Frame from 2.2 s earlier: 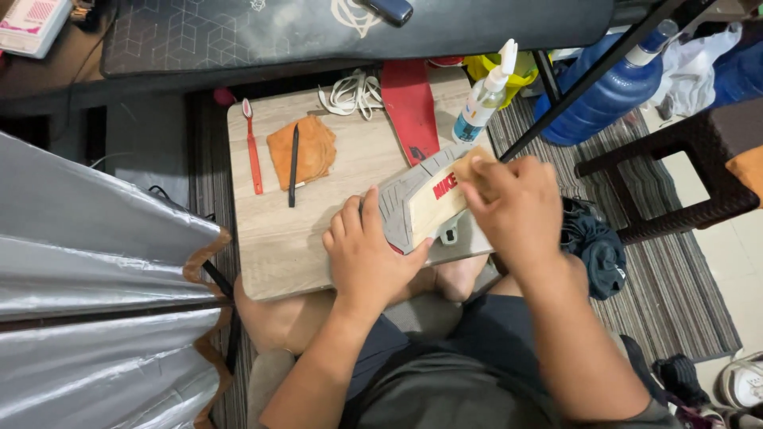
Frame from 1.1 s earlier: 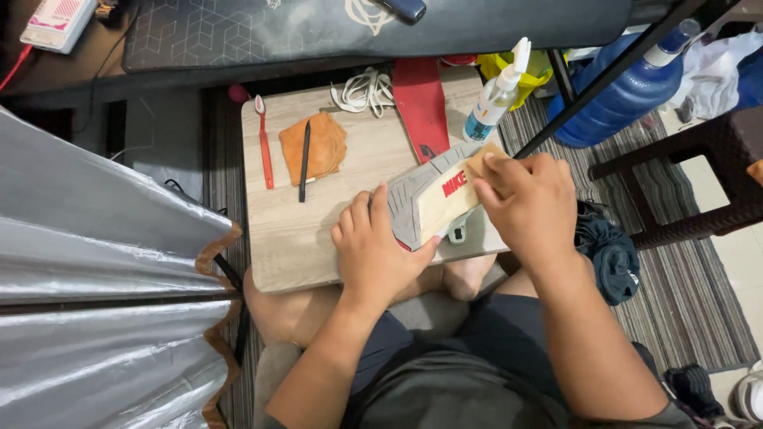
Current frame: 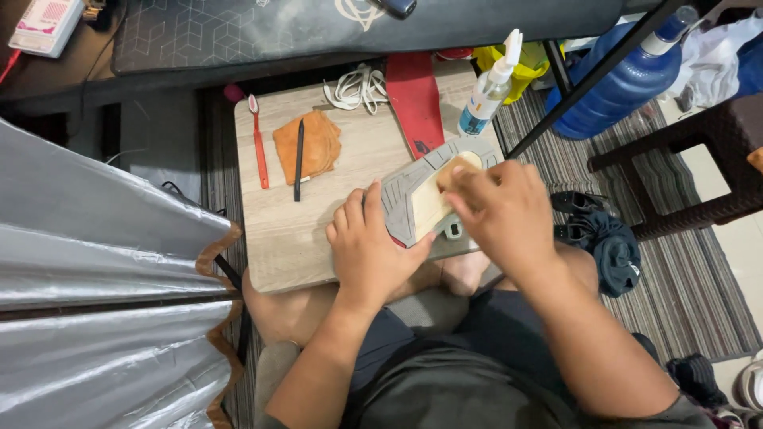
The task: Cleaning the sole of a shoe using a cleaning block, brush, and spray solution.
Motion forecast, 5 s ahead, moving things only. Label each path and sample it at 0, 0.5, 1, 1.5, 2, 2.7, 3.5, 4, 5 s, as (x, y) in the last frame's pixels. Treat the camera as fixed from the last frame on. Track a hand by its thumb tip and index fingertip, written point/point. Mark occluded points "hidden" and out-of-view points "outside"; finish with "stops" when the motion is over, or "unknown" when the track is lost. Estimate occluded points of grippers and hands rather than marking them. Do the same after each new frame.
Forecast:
tan cleaning block: (457, 175) (439, 191) (458, 193) (428, 211) (445, 189) (468, 157) stops
right hand: (451, 193)/(462, 180) (435, 211)/(440, 193) (464, 226)/(456, 193) (451, 233)/(443, 214) (451, 208)/(455, 191) (457, 184)/(465, 165) (468, 183)/(477, 163) stops

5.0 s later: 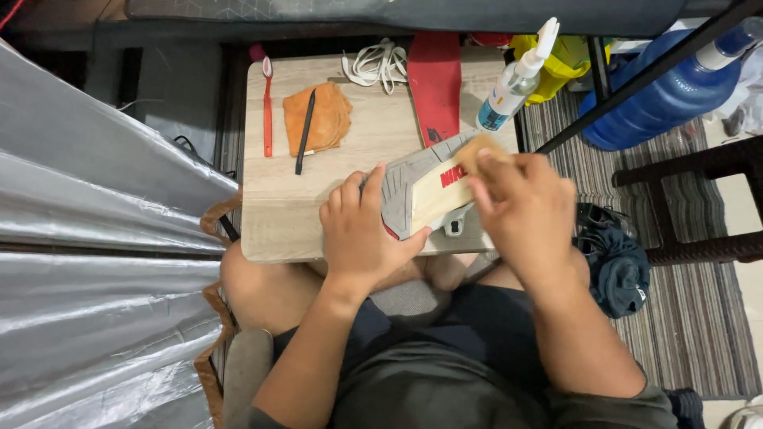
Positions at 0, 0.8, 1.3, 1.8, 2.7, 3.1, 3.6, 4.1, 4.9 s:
tan cleaning block: (478, 155) (444, 170) (445, 171) (476, 160) (482, 162) (456, 184) (465, 183) (472, 175) (497, 162)
right hand: (471, 180)/(483, 161) (437, 192)/(446, 174) (439, 196)/(446, 177) (464, 186)/(476, 166) (473, 187)/(483, 169) (453, 206)/(463, 191) (463, 202)/(473, 187) (469, 199)/(478, 183) (498, 192)/(502, 164)

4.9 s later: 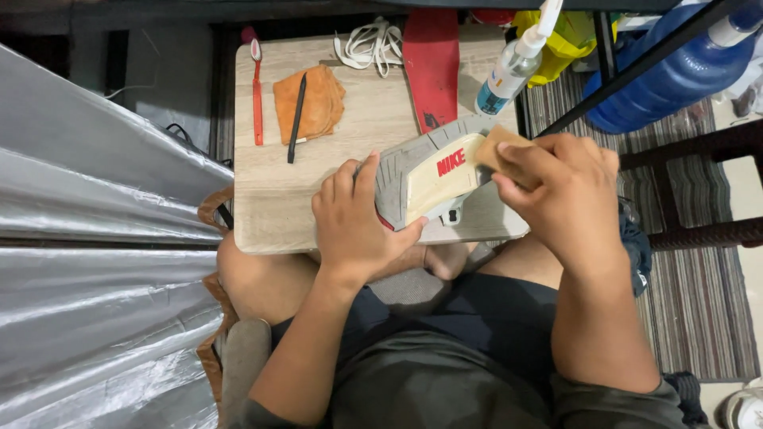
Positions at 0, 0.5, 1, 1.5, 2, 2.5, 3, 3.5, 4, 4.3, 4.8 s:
tan cleaning block: (501, 150) (508, 145) (506, 156) (497, 157) (512, 135) (498, 147) (502, 137) (491, 136) (478, 142) (498, 134) (501, 132)
Nike sneaker with gray and red sole: (411, 184) (417, 180) (417, 180) (417, 180) (417, 180) (417, 180) (417, 180) (417, 180) (416, 175) stops
left hand: (422, 220)/(374, 154) (479, 331)/(477, 306) (410, 262)/(458, 267) (450, 278)/(473, 283) (432, 284)/(434, 288) (447, 256)/(432, 263) (429, 260)/(404, 249) (477, 226)/(476, 184) (452, 191)/(428, 119) (449, 202)/(415, 126) (448, 204)/(411, 135)
right hand: (501, 183)/(507, 153) (500, 177)/(512, 144) (494, 183)/(508, 162) (489, 180)/(499, 159) (505, 164)/(516, 141) (498, 174)/(507, 148) (501, 168)/(508, 144) (489, 167)/(497, 141) (466, 159)/(481, 133) (484, 155)/(501, 132) (485, 153)/(503, 131)

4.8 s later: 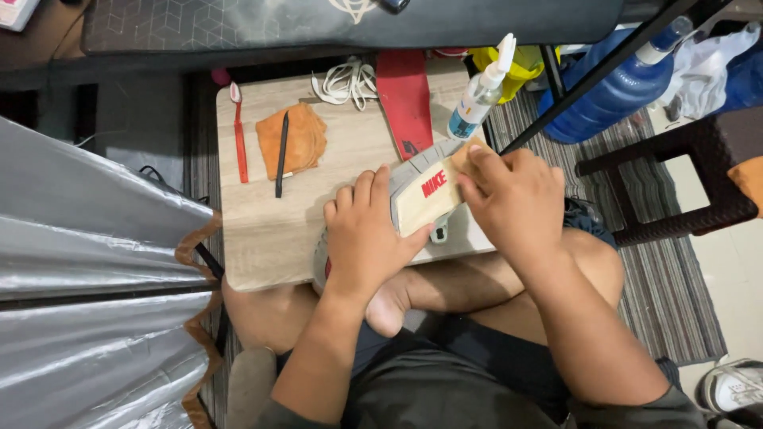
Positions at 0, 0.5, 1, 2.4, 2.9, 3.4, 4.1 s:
tan cleaning block: (470, 157) (455, 154) (425, 174) (460, 166) (441, 171) (443, 181) (466, 180)
right hand: (457, 178)/(471, 157) (447, 175)/(461, 156) (422, 195)/(435, 177) (458, 187)/(467, 162) (438, 204)/(442, 165) (441, 211)/(444, 173) (467, 211)/(470, 167)

